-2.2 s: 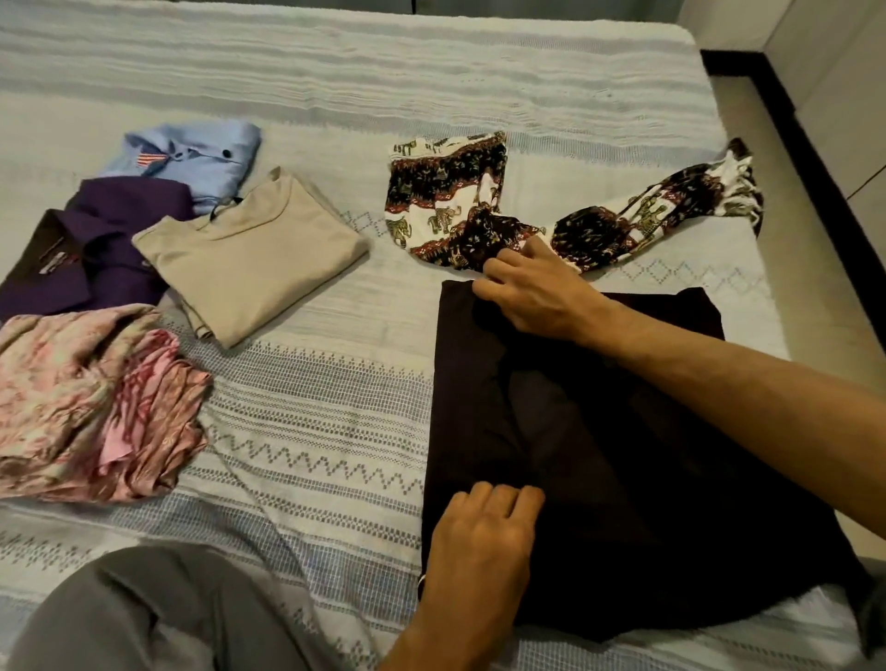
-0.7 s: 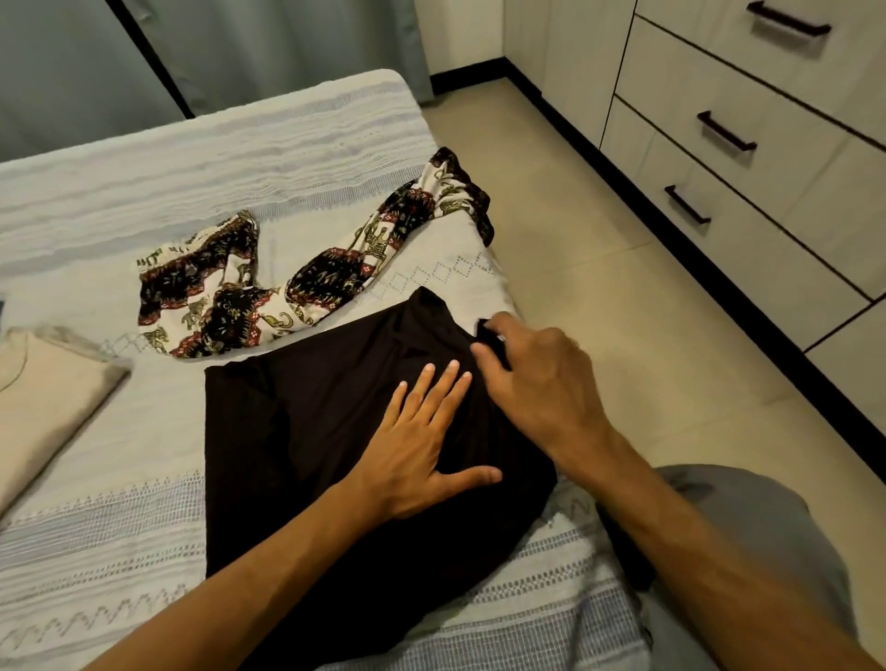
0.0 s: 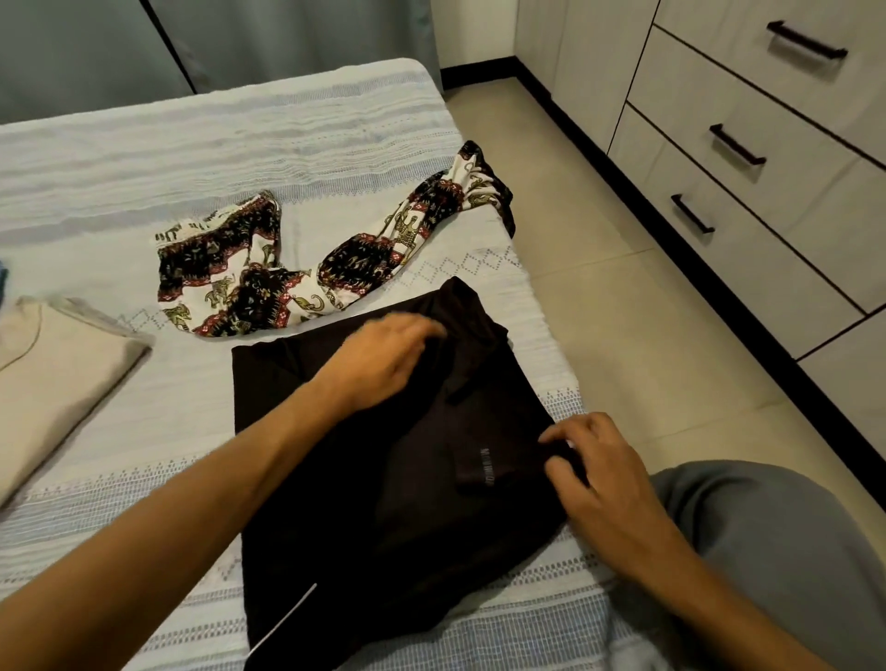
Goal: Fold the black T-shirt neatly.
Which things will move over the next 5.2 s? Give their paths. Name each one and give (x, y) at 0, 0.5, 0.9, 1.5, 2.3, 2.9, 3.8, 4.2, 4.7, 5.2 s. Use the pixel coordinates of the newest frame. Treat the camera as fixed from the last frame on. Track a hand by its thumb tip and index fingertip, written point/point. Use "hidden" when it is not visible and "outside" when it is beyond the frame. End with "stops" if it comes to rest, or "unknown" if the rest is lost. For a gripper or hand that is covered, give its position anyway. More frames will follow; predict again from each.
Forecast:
black T-shirt: (388, 470) (398, 472) (343, 482) (345, 483) (365, 484) (350, 479) (360, 571) (368, 568) (238, 409) (328, 473)
left hand: (425, 347)/(445, 326) (443, 348)/(462, 320) (359, 342)/(367, 343) (308, 348)/(334, 337) (300, 368)/(293, 317) (259, 378)/(251, 362) outside (273, 544)/(287, 551) (207, 501)/(188, 461) (204, 539)/(210, 546)
right hand: (550, 454)/(540, 436) (536, 452)/(542, 433) (431, 552)/(403, 502) (368, 578)/(359, 510) (363, 413)/(390, 397) (344, 338)/(352, 321) (462, 649)/(460, 619) (382, 524)/(413, 469) (357, 400)/(331, 379) (370, 412)/(398, 402)

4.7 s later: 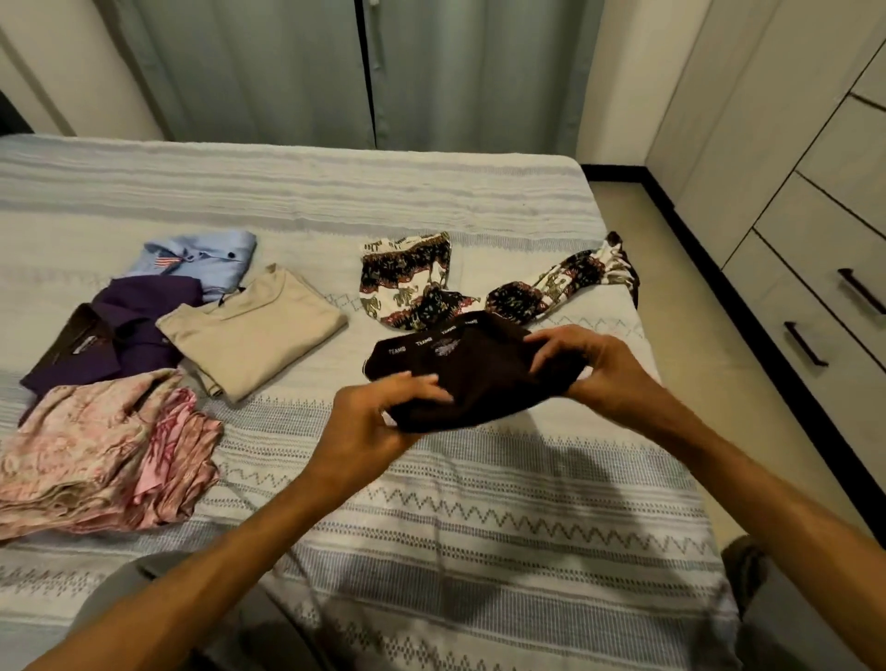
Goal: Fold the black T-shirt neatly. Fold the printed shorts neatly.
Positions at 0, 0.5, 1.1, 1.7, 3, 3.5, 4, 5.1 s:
black T-shirt: (471, 371) (470, 450) (357, 441) (331, 456) (368, 394) stops
elephant-print pants: (498, 300) (498, 300) (498, 300) (498, 300) (552, 243) outside outside outside
left hand: (438, 423)/(443, 392) (394, 460)/(386, 470) (331, 478)/(306, 466) (339, 385)/(327, 375) (555, 149)/(528, 145) outside outside outside
right hand: (541, 392)/(534, 370) (522, 411)/(535, 413) (357, 399)/(354, 381) (445, 333)/(444, 339) (703, 161)/(720, 157) outside outside outside

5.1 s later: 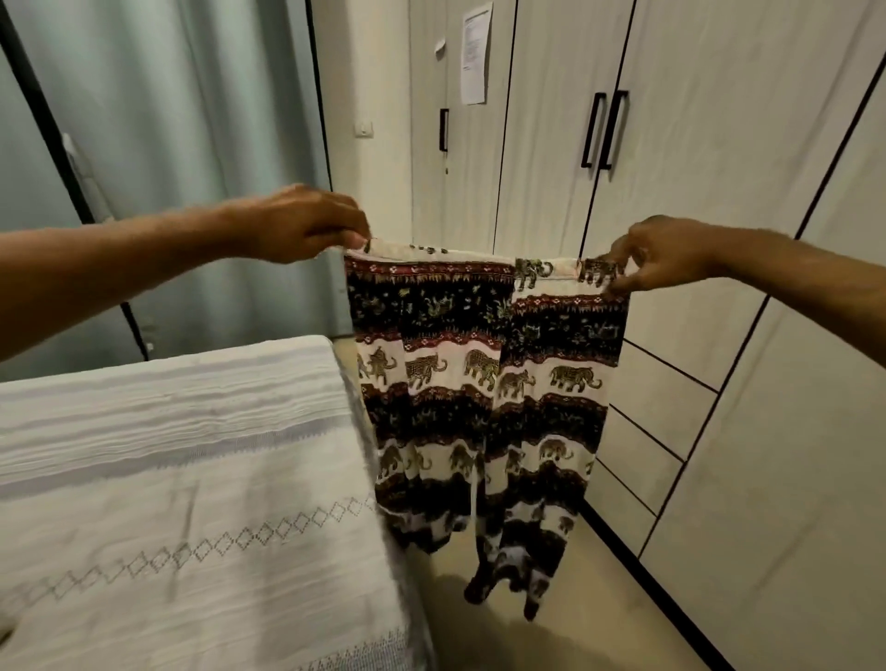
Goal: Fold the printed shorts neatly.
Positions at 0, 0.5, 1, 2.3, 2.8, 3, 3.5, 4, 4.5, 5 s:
elephant-print pants: (482, 408) (477, 406) (467, 412) (448, 377) (483, 487) (474, 431) (499, 661) (455, 529) (442, 444) (456, 455)
left hand: (372, 233)/(372, 238) (415, 234)/(365, 240) (339, 183)/(336, 192) (280, 133)/(275, 132) (518, 444)/(534, 435) (576, 566)/(610, 542) (491, 632)/(528, 591) (344, 396)/(353, 394) (284, 271)/(286, 264) (392, 297)/(376, 296)
right hand: (607, 289)/(602, 280) (576, 243)/(603, 241) (601, 202)/(625, 214) (587, 129)/(613, 147) (498, 246)/(480, 238) (462, 306)/(426, 299) (455, 476)/(436, 486) (485, 438)/(463, 422) (569, 324)/(606, 344) (506, 323)/(522, 338)

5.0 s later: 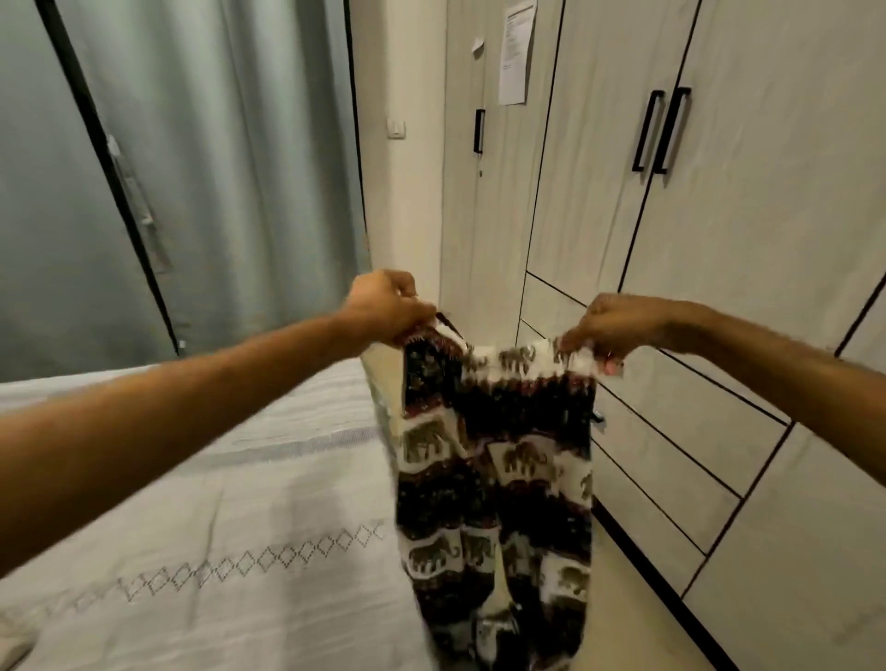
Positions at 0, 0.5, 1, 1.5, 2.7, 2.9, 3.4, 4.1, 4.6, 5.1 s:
elephant-print pants: (498, 491) (489, 473) (468, 488) (418, 509) (362, 93) outside (242, 283) (250, 643) (242, 649) outside
left hand: (436, 316)/(418, 314) (513, 286)/(486, 268) (437, 224)/(433, 210) (329, 239)/(317, 213) outside outside (95, 357)/(116, 335) outside outside outside
right hand: (562, 349)/(581, 366) (506, 246)/(499, 272) (500, 290)/(497, 246) (459, 217)/(523, 221) outside outside (225, 389)/(189, 368) outside outside outside

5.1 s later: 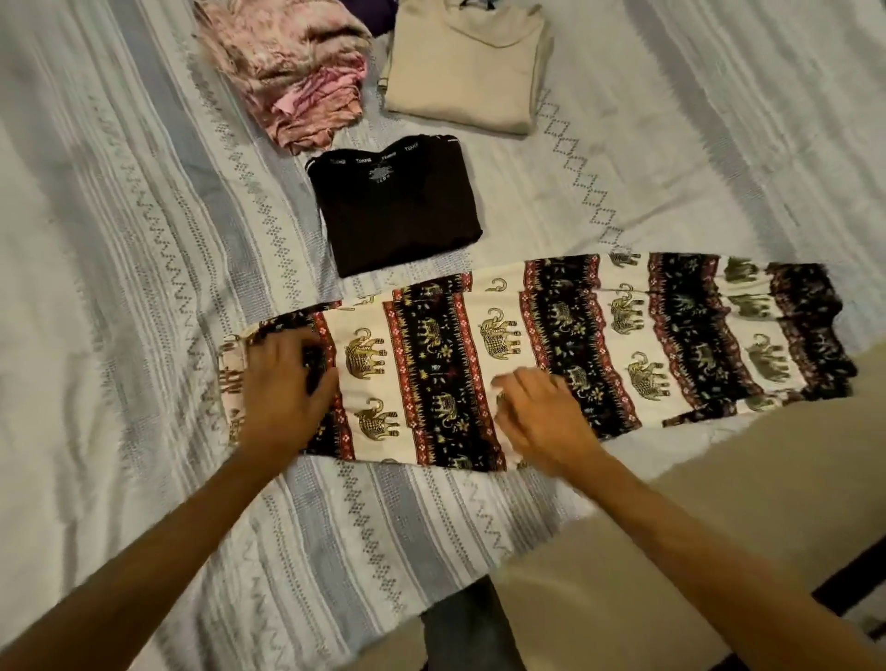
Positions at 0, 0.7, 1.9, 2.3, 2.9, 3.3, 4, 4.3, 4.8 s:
elephant-print pants: (533, 357) (555, 360) (658, 331) (654, 330) (610, 331) (645, 316) (640, 318) (612, 341) (590, 340)
left hand: (336, 368)/(314, 341) (578, 302)/(571, 265) (672, 272)/(650, 268) (658, 241)/(651, 247) (689, 284)/(679, 272) (694, 225)/(677, 243) (700, 234)/(659, 245) (642, 258)/(618, 238) (710, 376)/(679, 372)
right hand: (498, 403)/(494, 382) (651, 289)/(648, 271) (837, 280)/(816, 273) (832, 191)/(821, 198) (771, 306)/(761, 295) (791, 219)/(760, 228) (822, 286)/(802, 283) (826, 259)/(819, 263) (839, 358)/(826, 349)

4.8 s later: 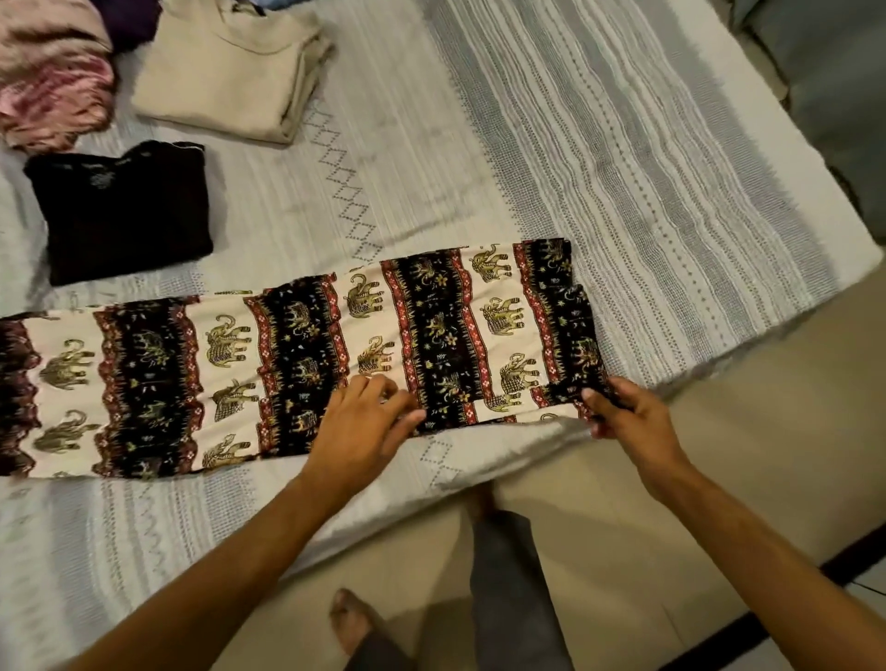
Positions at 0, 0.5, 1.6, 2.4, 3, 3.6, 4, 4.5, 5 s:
elephant-print pants: (284, 367) (302, 368) (325, 365) (323, 357) (307, 369) (292, 345) (298, 373) (297, 366) (317, 364)
left hand: (420, 412)/(409, 405) (516, 406)/(509, 383) (523, 394)/(516, 391) (492, 403)/(507, 374) (473, 436)/(470, 429) (436, 352)/(434, 341) (461, 487)/(482, 445) (406, 465)/(415, 427) (288, 478)/(304, 436)
right hand: (587, 397)/(583, 386) (615, 401)/(603, 401) (602, 389)/(610, 383) (618, 353)/(621, 321) (604, 412)/(610, 410) (605, 256)/(610, 224) (597, 435)/(610, 420) (585, 415)/(584, 410) (614, 414)/(612, 408)

